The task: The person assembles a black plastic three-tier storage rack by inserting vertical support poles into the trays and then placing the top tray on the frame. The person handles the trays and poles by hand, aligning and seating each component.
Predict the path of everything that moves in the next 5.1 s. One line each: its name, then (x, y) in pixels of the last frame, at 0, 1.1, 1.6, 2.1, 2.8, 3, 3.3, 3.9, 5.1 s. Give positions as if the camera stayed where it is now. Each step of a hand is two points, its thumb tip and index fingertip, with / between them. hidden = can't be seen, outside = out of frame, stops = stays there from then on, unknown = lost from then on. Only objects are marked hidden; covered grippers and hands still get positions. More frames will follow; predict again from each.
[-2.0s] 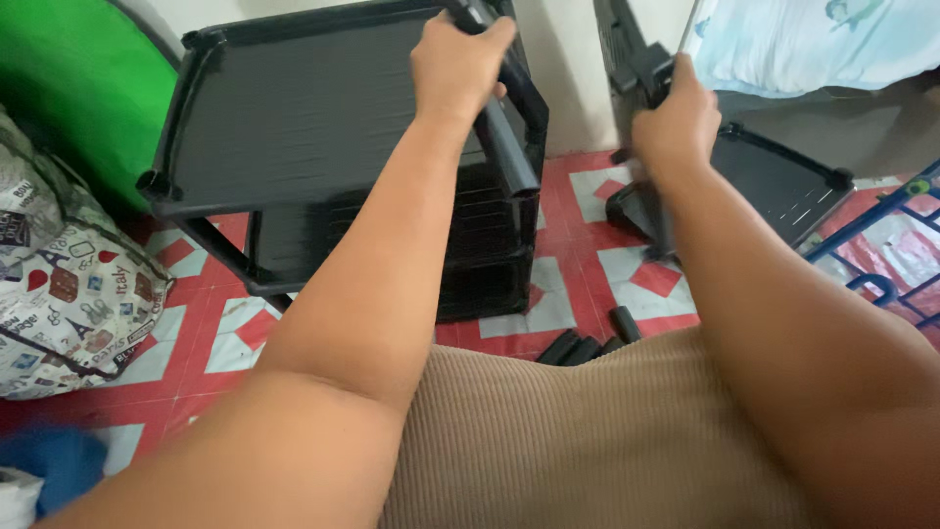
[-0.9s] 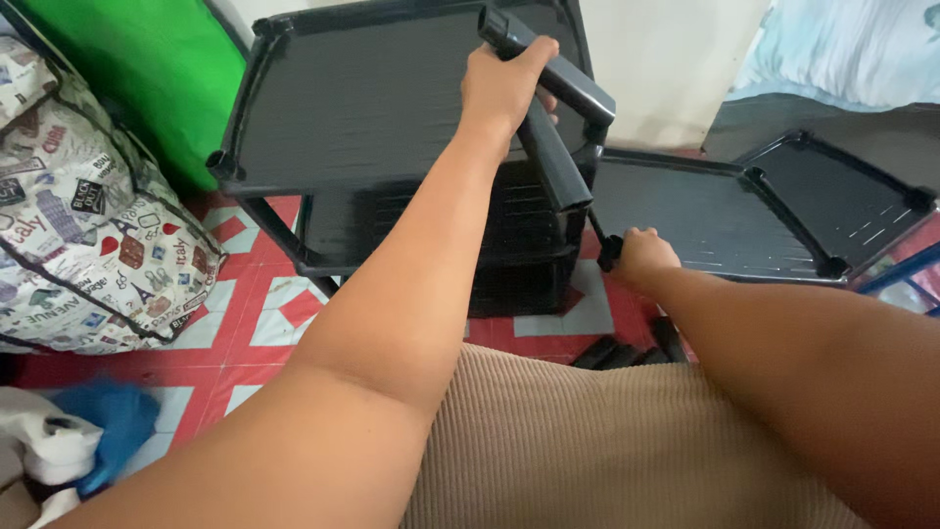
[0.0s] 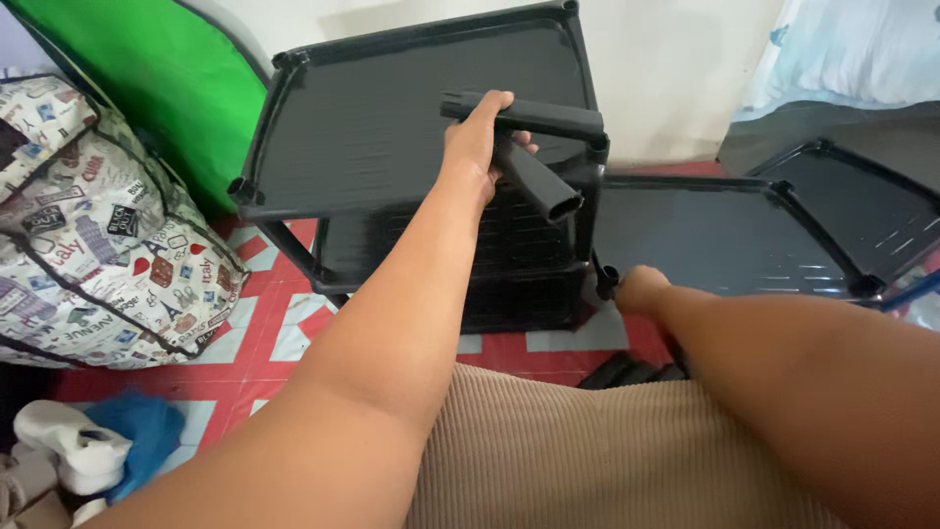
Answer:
black plastic tray: (720, 238) (689, 271) stops
black plastic pole: (524, 115) (544, 122) (614, 120) (672, 65) (653, 56) (621, 58) (604, 63) (616, 69) (629, 75)
black plastic pole: (533, 176) (550, 175) (583, 199) (594, 237) (579, 238) (567, 248) (556, 243) (538, 233) (543, 258)
left hand: (507, 95)/(507, 111) (522, 93)/(528, 108) (556, 111)/(590, 142) (552, 153)/(574, 189) (534, 155)/(553, 188) (529, 161)/(547, 191) (506, 168)/(526, 194) (484, 172)/(504, 197) (493, 179)/(505, 201)
right hand: (623, 302)/(625, 296) (636, 167)/(617, 166) (659, 90)/(649, 102) (709, 21)/outside (664, 27)/outside (622, 14)/outside (593, 15)/outside (622, 26)/(643, 11) (626, 39)/(634, 31)

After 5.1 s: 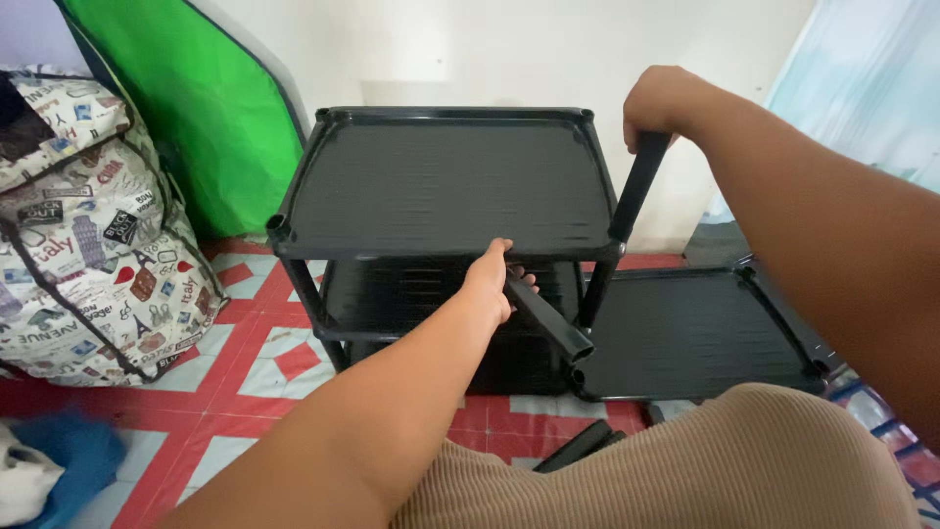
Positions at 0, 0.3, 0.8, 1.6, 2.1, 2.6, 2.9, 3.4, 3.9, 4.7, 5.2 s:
black plastic pole: (640, 173) (640, 171) (648, 174) (650, 173) (641, 173) (654, 172) (666, 171) stops
black plastic pole: (546, 316) (548, 309) (546, 310) (541, 316) (517, 322) (427, 270) (464, 255) (499, 205) (454, 190) (201, 173) (224, 167)
left hand: (509, 240)/(516, 260) (504, 237)/(514, 258) (509, 240)/(511, 260) (508, 237)/(510, 257) (512, 240)/(524, 266) (445, 212)/(466, 200) (441, 208)/(457, 202) (463, 208)/(479, 199) (455, 235)/(451, 201) (240, 187)/(206, 170) (257, 187)/(235, 169)
right hand: (634, 144)/(640, 139) (636, 143)/(638, 142) (639, 135)/(643, 140) (628, 120)/(613, 129) (614, 94)/(602, 92) (603, 126)/(593, 123) (543, 203)/(524, 176) (490, 237)/(482, 212) (471, 226)/(469, 187) (547, 169)/(548, 139) (663, 128)/(679, 101)

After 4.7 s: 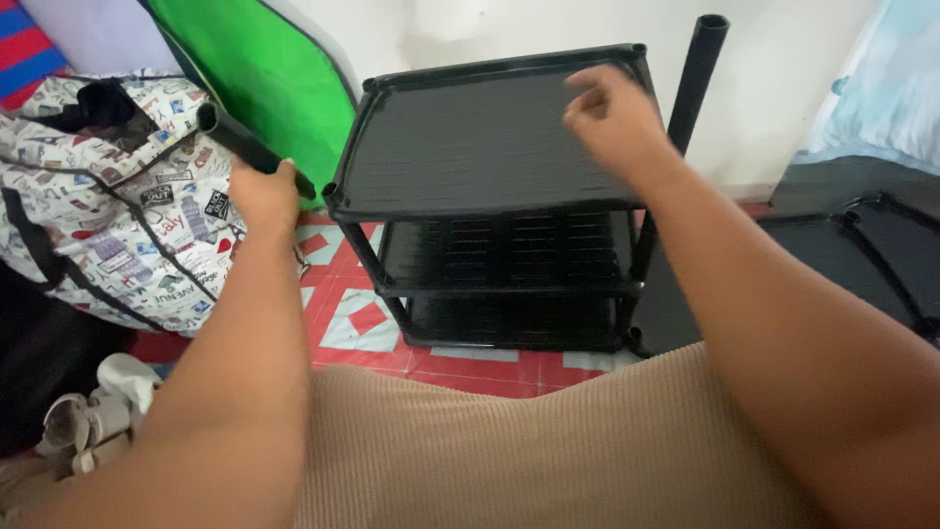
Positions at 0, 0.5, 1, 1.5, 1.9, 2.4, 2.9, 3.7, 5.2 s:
black plastic pole: (695, 88) (695, 88) (677, 91) (680, 94) (690, 99) (682, 98) (680, 99) (660, 153) (660, 153)
black plastic pole: (253, 150) (273, 143) (292, 138) (302, 140) (310, 146) (308, 143) (308, 150) (301, 145) (348, 178)
left hand: (287, 161)/(257, 147) (302, 160)/(283, 145) (316, 160)/(303, 147) (292, 80)/(278, 85) (301, 87)/(305, 88) (306, 81)/(318, 98) (312, 91)/(315, 101) (313, 77)/(312, 87) (528, 139)/(527, 130)
right hand: (571, 115)/(573, 82) (705, 54)/(723, 19) (690, 43)/outside (692, 48)/outside (695, 53)/(722, 6) (698, 53)/(720, 14) (702, 57)/(720, 21) (717, 108)/(731, 60) (663, 379)/(671, 370)

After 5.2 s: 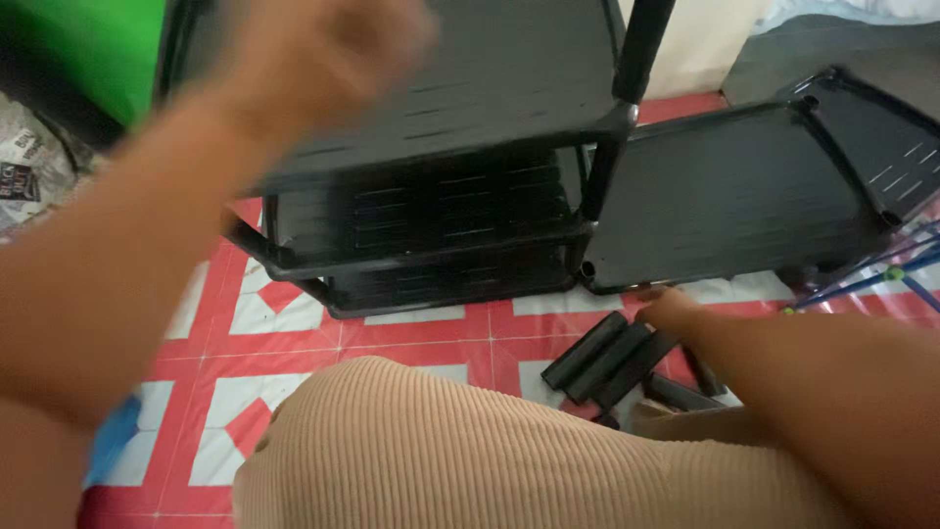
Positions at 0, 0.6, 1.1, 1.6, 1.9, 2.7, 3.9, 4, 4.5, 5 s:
black plastic pole: (634, 367) (632, 376) (623, 344) (637, 222) (624, 220) (626, 212) (618, 222) (617, 226) (574, 211) (413, 153)
bunch of black plastic poles: (596, 356) (596, 356) (596, 356) (596, 356) (596, 356) (608, 338) (707, 295) (716, 282) (708, 188) (756, 31)
left hand: (423, 53)/(422, 37) (643, 231)/(642, 224) (619, 248)/(632, 234) (614, 242)/(644, 211) (593, 235)/(630, 209) (599, 230)/(632, 201) (600, 242)/(623, 208) (600, 243)/(627, 204) (561, 225)/(598, 178) (419, 137)/(435, 72)
right hand: (632, 318)/(640, 305) (641, 346)/(654, 323) (639, 302)/(646, 299) (659, 205)/(649, 205) (608, 327)/(597, 311) (630, 374)/(633, 344) (681, 292)/(686, 321) (690, 270)/(696, 308) (666, 183)/(692, 208) (665, 40)/(714, 47)

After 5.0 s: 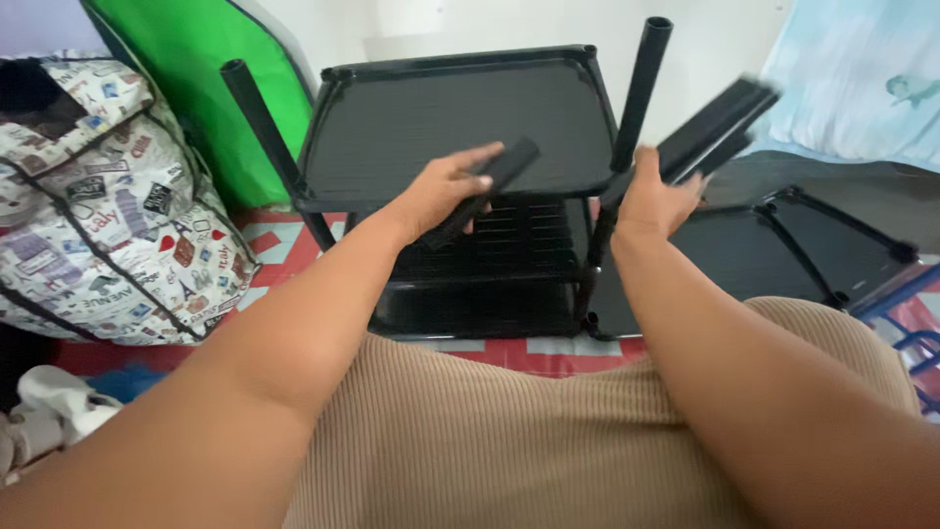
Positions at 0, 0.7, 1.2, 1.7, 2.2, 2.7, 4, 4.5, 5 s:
black plastic pole: (482, 191) (468, 150) (463, 152) (457, 153) (462, 160) stops
bunch of black plastic poles: (698, 140) (509, 105) (510, 137) (514, 155) stops
black plastic pole: (599, 450) (599, 450) (599, 450) (599, 450) (599, 450) (599, 450) (554, 467) (553, 351) (542, 360)
black plastic pole: (673, 434) (673, 434) (673, 434) (673, 434) (673, 434) (673, 434) hidden (611, 370) (592, 354)
left hand: (485, 183)/(499, 145) (470, 144)/(452, 122) (462, 144)/(455, 122) (466, 141)/(468, 127) (541, 258)/(541, 263) (524, 355)/(522, 350) (543, 443)/(572, 444) (536, 374)/(528, 351) (541, 366)/(516, 379)
right hand: (648, 142)/(681, 150) (489, 120)/(531, 125) (520, 138)/(540, 105) (558, 168)/(545, 176) (561, 261)/(545, 269) (606, 348)/(611, 352) (625, 408)/(632, 406) (603, 385)/(609, 383) (590, 411)/(595, 409)

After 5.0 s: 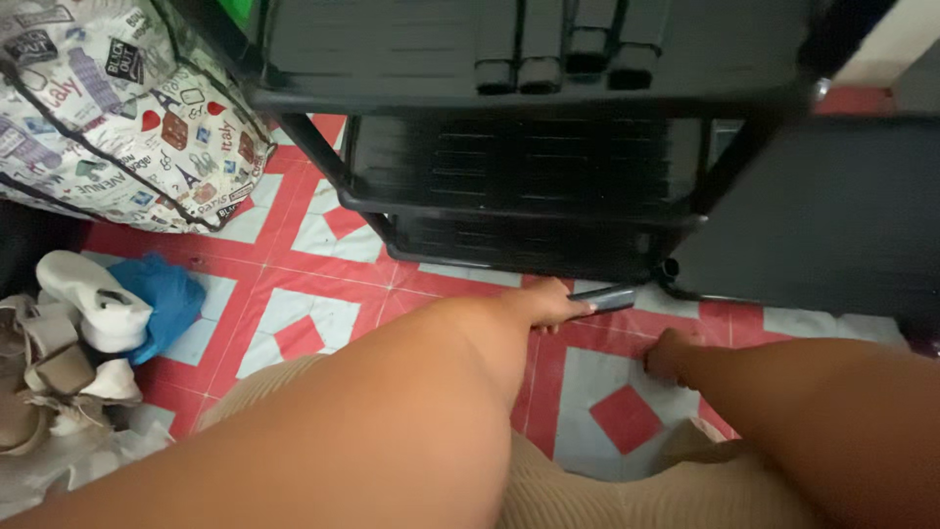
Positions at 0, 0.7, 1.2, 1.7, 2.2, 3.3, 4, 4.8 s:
black plastic pole: (595, 301) (543, 269) outside outside outside outside outside outside
black plastic pole: (665, 308) (621, 279) outside outside outside outside outside outside
left hand: (593, 310)/(560, 320) (561, 272)/(536, 279) outside outside outside outside outside outside
right hand: (644, 358)/(651, 356) (589, 265)/(598, 278) outside outside outside outside outside outside

